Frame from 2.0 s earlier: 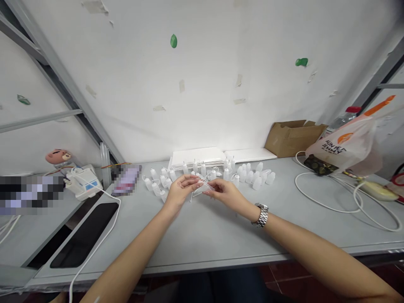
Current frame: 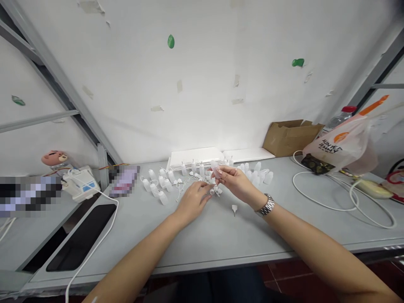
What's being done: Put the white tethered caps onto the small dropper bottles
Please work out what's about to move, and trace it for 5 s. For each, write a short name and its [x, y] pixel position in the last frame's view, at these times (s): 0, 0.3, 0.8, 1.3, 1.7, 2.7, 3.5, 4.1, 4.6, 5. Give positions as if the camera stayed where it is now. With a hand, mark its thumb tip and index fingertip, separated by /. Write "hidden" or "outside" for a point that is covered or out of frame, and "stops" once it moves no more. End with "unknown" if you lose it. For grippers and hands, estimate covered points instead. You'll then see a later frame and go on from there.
small translucent dropper bottle: [216, 170] [211, 172] [209, 178] [205, 191] [204, 192] [206, 185] stops
white needle-tip nozzle cap: hidden [206, 189] [196, 179] [192, 177] [199, 182] stops
left hand: [210, 195]/[215, 186] [209, 194]/[212, 193] [195, 183]/[200, 178] [193, 176]/[194, 173] [198, 181]/[199, 178] [198, 181]/[199, 178] [198, 182]/[199, 179] [198, 181]/[199, 178] [199, 183]/[199, 179] [199, 185]/[200, 176]
right hand: [218, 171]/[211, 173] [215, 176]/[208, 178] [211, 181]/[205, 184] [203, 191]/[203, 197] [201, 193]/[202, 199] [204, 188]/[204, 189] [205, 187]/[204, 186] [206, 185]/[205, 190] [206, 189]/[206, 186] [209, 190]/[205, 184]

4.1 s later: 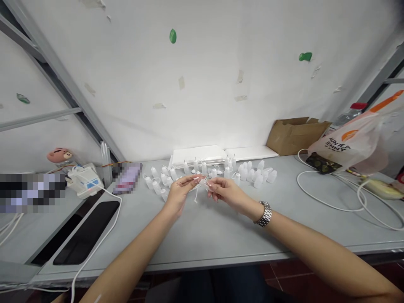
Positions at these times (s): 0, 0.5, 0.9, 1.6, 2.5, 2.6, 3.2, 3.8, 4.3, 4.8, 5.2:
small translucent dropper bottle: [208, 184] [210, 184] [210, 183] [210, 184] [209, 184] [208, 184] [209, 185] [218, 177] stops
white tethered cap with ring: [198, 193] [200, 192] [202, 192] [205, 192] [207, 190] [207, 191] [208, 191] [205, 189] [203, 188] [206, 180] [208, 178]
white needle-tip nozzle cap: [201, 181] [203, 181] [203, 182] [203, 183] [201, 184] [201, 184] [202, 185] [211, 175] [205, 174] [207, 172] [210, 173]
left hand: [200, 180]/[201, 177] [201, 182]/[201, 178] [201, 183]/[202, 174] [199, 184]/[205, 181] [196, 185]/[202, 185] [197, 186]/[204, 185] [196, 186]/[203, 186] [198, 182]/[199, 174] [195, 175]/[202, 178] [196, 178]/[199, 175] [191, 174]/[193, 175]
right hand: [208, 183]/[207, 188] [208, 187]/[208, 184] [211, 189]/[207, 182] [212, 178]/[215, 190] [210, 181]/[213, 186] [211, 178]/[215, 189] [210, 184]/[210, 185] [214, 173]/[216, 180] [216, 178]/[214, 172] [217, 176]/[217, 171] [217, 176]/[217, 174]

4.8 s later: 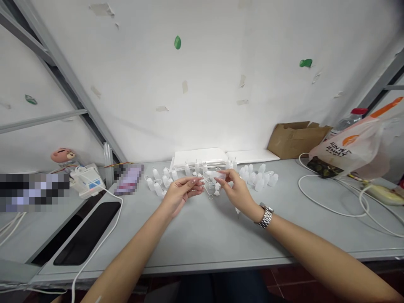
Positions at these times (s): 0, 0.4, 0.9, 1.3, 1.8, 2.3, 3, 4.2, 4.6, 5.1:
small translucent dropper bottle: [217, 175] [219, 177] [215, 181] [215, 182] [214, 182] [214, 185] [212, 185] stops
white tethered cap with ring: [208, 183] [210, 180] [202, 182] [201, 183] [197, 180] stops
white needle-tip nozzle cap: [209, 174] [212, 175] [205, 180] [205, 182] [204, 181] stops
right hand: [219, 178]/[219, 174] [219, 178]/[219, 176] [218, 183]/[216, 178] [218, 185]/[217, 180] [217, 186]/[216, 181] [215, 189]/[213, 181] [214, 191]/[213, 182] stops

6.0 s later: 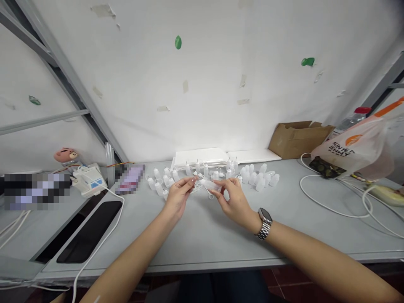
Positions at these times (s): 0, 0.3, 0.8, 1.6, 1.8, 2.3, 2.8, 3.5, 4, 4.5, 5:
small translucent dropper bottle: [210, 185] [211, 185] [213, 182] [212, 182] [212, 184] [216, 176] [244, 159] [239, 166] [235, 167] stops
white tethered cap with ring: [197, 181] [198, 181] [198, 178] [198, 179] [198, 180] [209, 175] [251, 149] hidden hidden hidden hidden
white needle-tip nozzle cap: [202, 183] [203, 182] [203, 180] [204, 181] [204, 182] [212, 173] [249, 153] hidden hidden hidden hidden
left hand: [196, 179]/[196, 179] [197, 180]/[197, 182] [193, 175]/[196, 176] [195, 178]/[196, 180] [196, 181]/[196, 182] [198, 181]/[198, 179] [198, 190]/[199, 188] [195, 191]/[197, 188] [194, 190]/[195, 189] [194, 186]/[195, 189] [197, 183]/[195, 188]
right hand: [214, 191]/[213, 183] [214, 191]/[213, 184] [215, 187]/[214, 182] [215, 188]/[213, 181] [216, 189]/[213, 183] [219, 180]/[217, 174] [243, 155]/[247, 158] [239, 169]/[239, 166] [238, 169]/[237, 168] [247, 167]/[249, 169] [243, 178]/[247, 177]

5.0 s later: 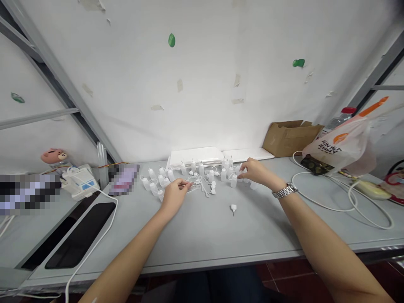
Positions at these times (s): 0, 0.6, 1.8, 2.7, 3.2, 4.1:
small translucent dropper bottle: [242, 174] [253, 149] [207, 188] stops
white tethered cap with ring: [192, 184] [192, 178] [200, 185] stops
left hand: [192, 182]/[190, 187] [187, 177]/[188, 179] [197, 181]/[196, 182] [201, 184]/[198, 176] [202, 185]/[202, 180] [201, 183]/[202, 178]
right hand: [237, 176]/[242, 175] [249, 147]/[249, 149] [206, 192]/[208, 196] [205, 193]/[206, 196] [207, 190]/[210, 200] [207, 188]/[210, 199]

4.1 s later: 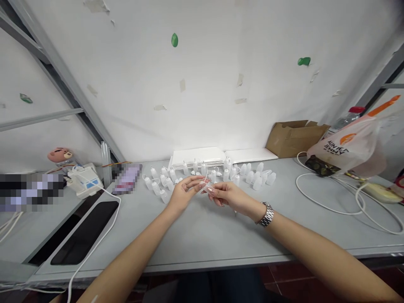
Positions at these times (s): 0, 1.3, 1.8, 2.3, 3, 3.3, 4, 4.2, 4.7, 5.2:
small translucent dropper bottle: [209, 189] [220, 170] [212, 177] [206, 188] stops
white needle-tip nozzle cap: hidden [212, 187] [196, 177] [197, 184] [201, 188] stops
left hand: [203, 183]/[204, 178] [214, 190]/[213, 189] [196, 179]/[196, 179] [199, 184]/[199, 183] [200, 190]/[201, 185] [200, 189]/[201, 185] [202, 185]/[204, 193] [201, 187]/[203, 190] [202, 185]/[202, 194] [200, 187]/[201, 193]
right hand: [209, 188]/[212, 200] [222, 173]/[219, 179] [215, 181]/[212, 185] [209, 191]/[208, 195] [213, 191]/[206, 185] [209, 189]/[205, 188] [209, 189]/[210, 185] [209, 188]/[212, 188] [209, 189]/[208, 186] [208, 189]/[210, 191]

